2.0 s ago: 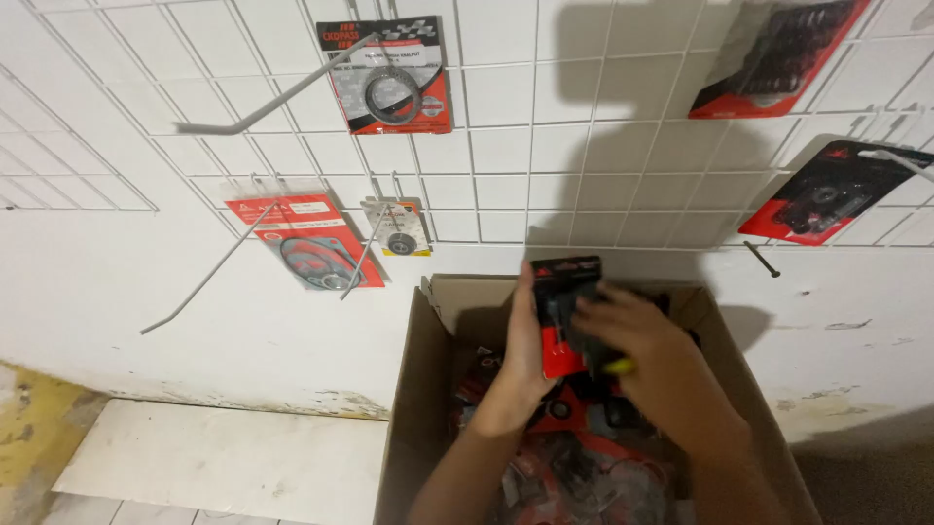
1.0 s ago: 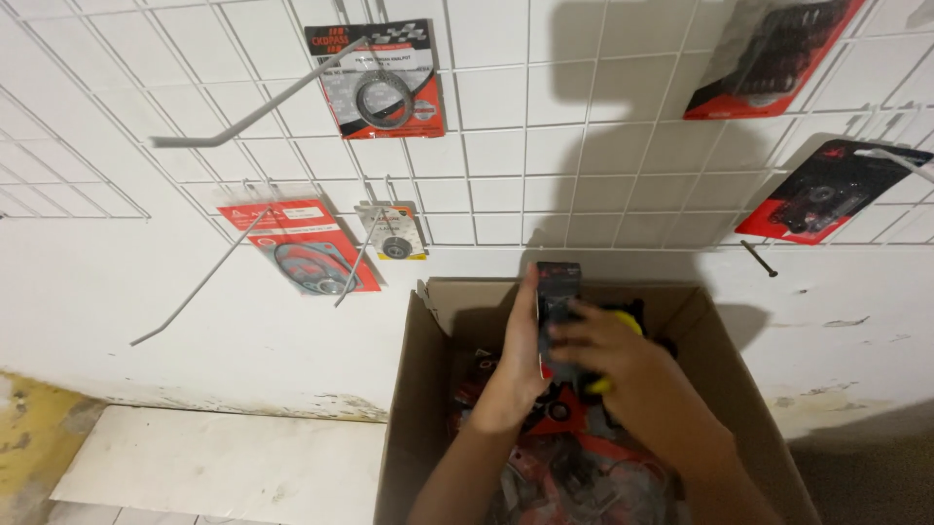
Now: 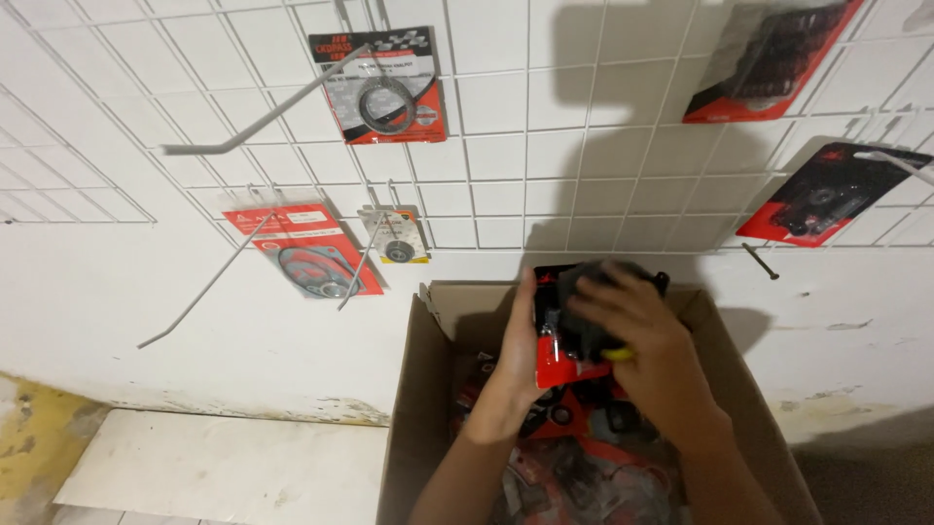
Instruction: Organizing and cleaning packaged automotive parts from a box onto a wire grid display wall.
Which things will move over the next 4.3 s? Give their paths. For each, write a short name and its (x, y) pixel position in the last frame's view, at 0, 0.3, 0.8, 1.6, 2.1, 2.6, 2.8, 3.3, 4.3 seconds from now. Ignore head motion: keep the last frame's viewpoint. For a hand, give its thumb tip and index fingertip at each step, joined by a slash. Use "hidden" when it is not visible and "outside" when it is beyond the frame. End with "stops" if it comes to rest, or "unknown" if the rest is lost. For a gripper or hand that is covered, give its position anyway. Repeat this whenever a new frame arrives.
black and red blister pack of small metal parts: (569, 325) (568, 321) (566, 332) (549, 314) (517, 299) (525, 294) (521, 299) (554, 310) (576, 338)
dark grey and yellow cleaning cloth: (604, 309) (605, 301) (584, 313) (598, 314) (587, 344) (573, 372) (594, 349) (588, 350) (593, 311)
left hand: (524, 273)/(578, 280) (519, 268)/(579, 278) (516, 272)/(564, 270) (511, 275)/(544, 268) (465, 274)/(503, 257) (471, 278)/(504, 256) (470, 274)/(506, 254) (508, 267)/(553, 263) (534, 280)/(585, 290)
right hand: (620, 362)/(572, 306) (618, 343)/(595, 275) (577, 344)/(543, 293) (616, 364)/(586, 290) (615, 394)/(568, 333) (586, 438)/(536, 381) (621, 389)/(572, 343) (617, 392)/(563, 341) (593, 361)/(554, 319)

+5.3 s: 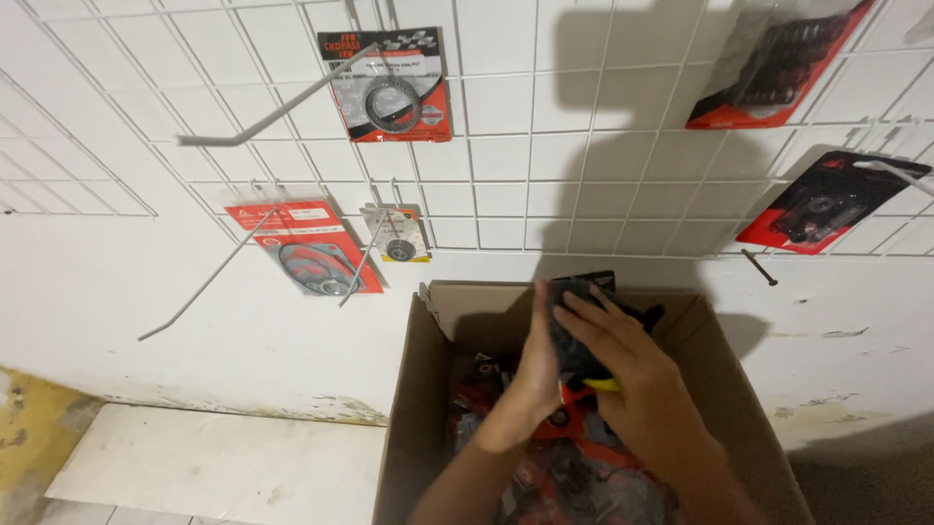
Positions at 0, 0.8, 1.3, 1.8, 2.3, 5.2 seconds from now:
black and red blister pack of small metal parts: (582, 330) (555, 324) (546, 311) (533, 306) (548, 304) (560, 314)
dark grey and yellow cleaning cloth: (591, 334) (593, 335) (599, 342) (598, 358) (610, 296) (577, 288)
left hand: (532, 296)/(552, 282) (512, 279)/(564, 284) (494, 265)/(536, 274) (486, 273)/(511, 281) (499, 262)/(486, 274) (522, 291)/(558, 278)
right hand: (605, 390)/(560, 318) (621, 390)/(571, 318) (629, 377)/(571, 318) (637, 395)/(573, 347) (563, 340)/(596, 263) (557, 331)/(556, 274)

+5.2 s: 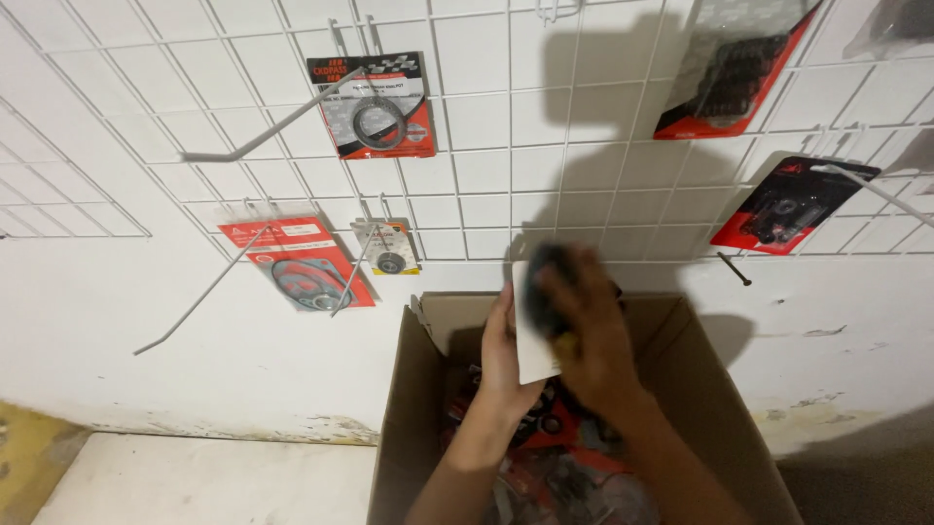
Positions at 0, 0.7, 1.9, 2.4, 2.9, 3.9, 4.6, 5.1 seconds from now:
black and red blister pack of small metal parts: (546, 321) (571, 324) (573, 321) (570, 314) (566, 319) (553, 328) (576, 322) (556, 324)
dark grey and yellow cleaning cloth: (558, 293) (515, 345) (534, 333) (552, 322) (535, 335) (587, 294) (543, 332) (582, 290)
left hand: (508, 300)/(542, 286) (515, 296)/(554, 283) (515, 309)/(553, 285) (526, 299)/(571, 297) (523, 295)/(574, 281) (513, 299)/(559, 288) stops
right hand: (541, 336)/(537, 281) (503, 386)/(489, 327) (517, 385)/(498, 319) (536, 369)/(528, 305) (531, 387)/(502, 320) (559, 345)/(558, 278) (525, 379)/(505, 316) (553, 339)/(549, 274)

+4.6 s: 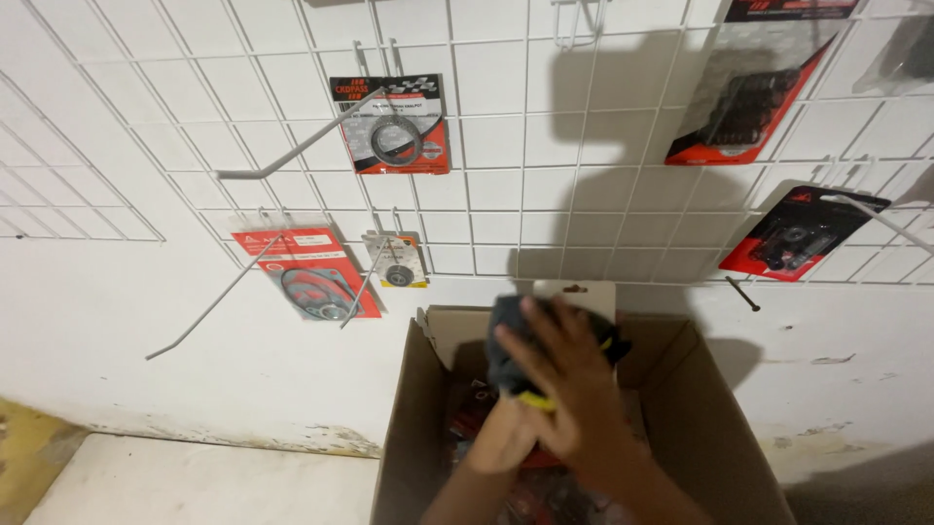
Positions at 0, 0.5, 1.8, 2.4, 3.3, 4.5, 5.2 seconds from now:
black and red blister pack of small metal parts: (575, 337) (556, 338) (529, 317) (552, 339) (555, 347) (566, 317) (576, 333)
dark grey and yellow cleaning cloth: (543, 346) (583, 305) (541, 351) (572, 320) (585, 303) (593, 321) (611, 310)
left hand: (521, 318)/(555, 300) (518, 313)/(556, 299) (478, 305)/(519, 282) (514, 309)/(559, 297) (532, 339)/(555, 318) (522, 318)/(546, 304) (526, 313)/(588, 315)
right hand: (525, 392)/(506, 328) (553, 353)/(551, 288) (544, 409)/(504, 360) (549, 380)/(533, 313) (556, 349)/(565, 289) (589, 344)/(593, 294) (601, 364)/(584, 289)

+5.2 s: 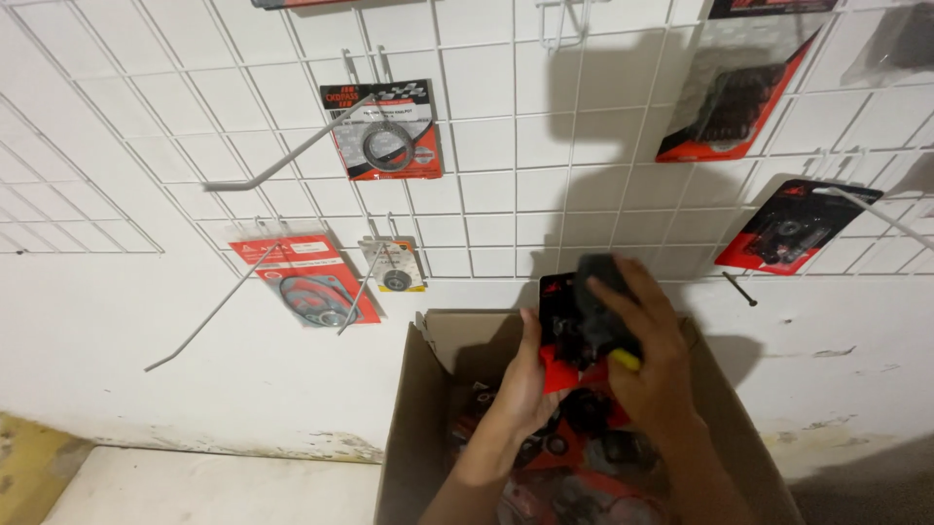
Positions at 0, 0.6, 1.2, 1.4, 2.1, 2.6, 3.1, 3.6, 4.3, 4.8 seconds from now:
black and red blister pack of small metal parts: (575, 331) (575, 339) (566, 344) (550, 321) (523, 305) (535, 307) (564, 324) (577, 332) (570, 334) (559, 326)
dark grey and yellow cleaning cloth: (609, 308) (594, 323) (596, 330) (562, 382) (580, 362) (580, 382) (590, 355) (603, 332) (611, 311) (608, 329)
left hand: (525, 313)/(587, 313) (528, 317)/(585, 306) (516, 308)/(571, 302) (501, 303)/(546, 305) (488, 296)/(547, 284) (493, 299)/(559, 282) (535, 309)/(587, 312) (537, 310)/(584, 330) (533, 317)/(577, 316) (521, 309)/(557, 303)
right hand: (600, 361)/(581, 288) (585, 364)/(565, 298) (580, 385)/(555, 328) (565, 433)/(524, 391) (612, 428)/(549, 372) (620, 430)/(557, 379) (605, 400)/(567, 332) (599, 384)/(579, 331) (607, 365)/(583, 288) (616, 383)/(589, 311)

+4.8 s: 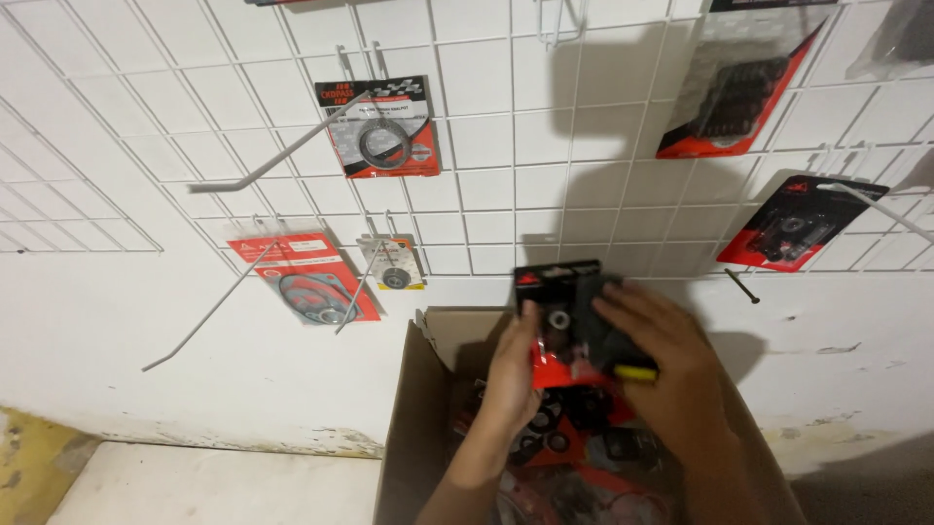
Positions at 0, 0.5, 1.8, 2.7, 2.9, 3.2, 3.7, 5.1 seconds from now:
black and red blister pack of small metal parts: (563, 324) (523, 309) (552, 314) (589, 348) (587, 337) (572, 332) (593, 350) (579, 333)
dark grey and yellow cleaning cloth: (613, 327) (589, 360) (598, 359) (608, 334) (624, 322) (631, 313) (626, 320) (625, 347)
left hand: (524, 306)/(561, 300) (482, 309)/(532, 293) (510, 303)/(558, 296) (551, 330)/(585, 335) (541, 317)/(584, 328) (535, 309)/(583, 320) (534, 315)/(587, 312) (540, 307)/(580, 319)
right hand: (620, 382)/(594, 309) (609, 417)/(563, 357) (622, 414)/(584, 328) (606, 375)/(585, 315) (629, 372)/(607, 304) (630, 361)/(611, 300) (621, 369)/(596, 312) (621, 415)/(592, 387)

